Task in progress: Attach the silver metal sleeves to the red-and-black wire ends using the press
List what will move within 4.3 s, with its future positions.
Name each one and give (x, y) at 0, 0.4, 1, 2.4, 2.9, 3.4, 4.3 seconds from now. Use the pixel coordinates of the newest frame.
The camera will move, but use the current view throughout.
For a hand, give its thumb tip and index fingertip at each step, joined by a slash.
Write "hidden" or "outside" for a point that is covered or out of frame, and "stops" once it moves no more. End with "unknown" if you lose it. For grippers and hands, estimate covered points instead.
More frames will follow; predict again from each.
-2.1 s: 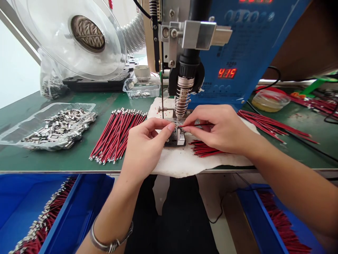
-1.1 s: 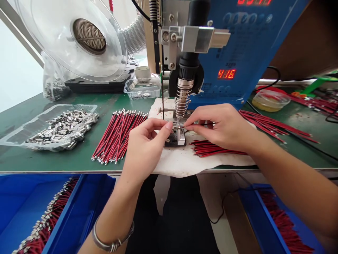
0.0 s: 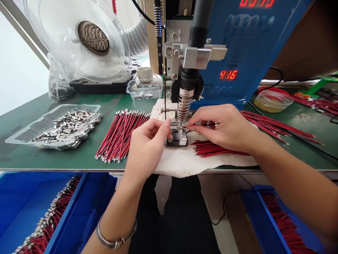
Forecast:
red-and-black wire with silver sleeve: (204, 125) (204, 125) (205, 125) (125, 138) (117, 124) hidden hidden
left hand: (172, 121)/(171, 137) (171, 121)/(171, 138) (171, 121)/(169, 137) (129, 129)/(128, 132) (120, 121)/(113, 130) (128, 120)/(119, 126) unknown
right hand: (191, 127)/(188, 132) (193, 126)/(189, 132) (192, 125)/(188, 133) (207, 137)/(204, 140) (207, 137)/(203, 141) (204, 138)/(201, 142) (205, 117)/(203, 121)

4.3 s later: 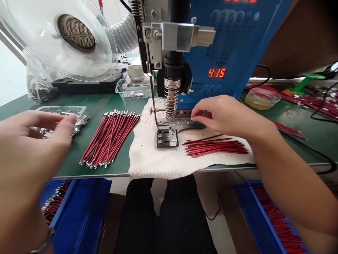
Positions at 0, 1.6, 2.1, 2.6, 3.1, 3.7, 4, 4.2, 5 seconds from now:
red-and-black wire: (207, 138) (207, 138) (203, 143) (202, 143) (201, 125) (195, 126) stops
silver metal sleeve: hidden hidden hidden hidden hidden (163, 122) (167, 126) stops
right hand: (195, 117)/(194, 121) (192, 141)/(190, 143) (194, 141)/(191, 144) (193, 141)/(191, 143) (189, 127)/(188, 129) (179, 129)/(178, 132) (179, 129)/(178, 132) (178, 129)/(179, 133) (176, 127)/(179, 132)

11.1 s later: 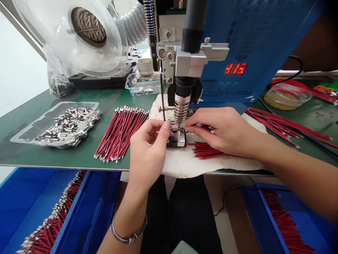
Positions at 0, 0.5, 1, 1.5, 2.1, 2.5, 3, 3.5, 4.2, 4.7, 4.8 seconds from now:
red-and-black wire: (204, 127) (204, 127) (204, 127) (205, 126) (205, 129) (206, 128) (207, 126) (210, 135) (202, 164) (126, 136) (116, 132)
silver metal sleeve: (178, 128) (178, 128) (178, 129) (178, 129) (179, 133) (180, 134) (183, 132) (182, 137) (201, 136) (135, 108) (127, 105)
left hand: (171, 122)/(171, 132) (172, 123)/(171, 136) (174, 124)/(170, 140) (173, 124)/(171, 140) (171, 127)/(171, 128) (169, 135)/(169, 137) unknown
right hand: (192, 127)/(187, 132) (190, 128)/(187, 133) (191, 130)/(187, 134) (192, 130)/(190, 134) (191, 133)/(190, 138) (193, 134)/(193, 138) (198, 129)/(198, 134) (197, 139)/(200, 144) (197, 164)/(207, 167) (202, 150)/(199, 160) (201, 147)/(199, 158)

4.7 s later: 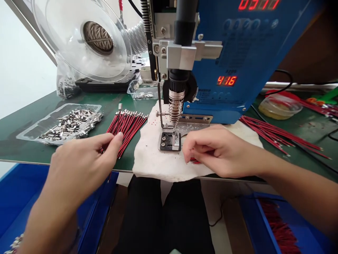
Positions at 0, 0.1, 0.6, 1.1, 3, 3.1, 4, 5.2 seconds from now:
red-and-black wire: (124, 138) (115, 134) hidden hidden hidden hidden hidden hidden
silver metal sleeve: (134, 113) (127, 109) hidden hidden hidden hidden hidden hidden
red-and-black wire: hidden hidden hidden hidden (202, 146) (201, 146) (204, 140) (197, 133)
silver metal sleeve: hidden hidden hidden hidden hidden (95, 123) (171, 130) (173, 131)
right hand: (194, 154)/(190, 163) (192, 152)/(189, 161) (214, 153)/(199, 132) (234, 175)/(185, 147) (199, 146)/(196, 149) (198, 146)/(197, 149) (195, 142)/(193, 145) (181, 135)/(182, 137)

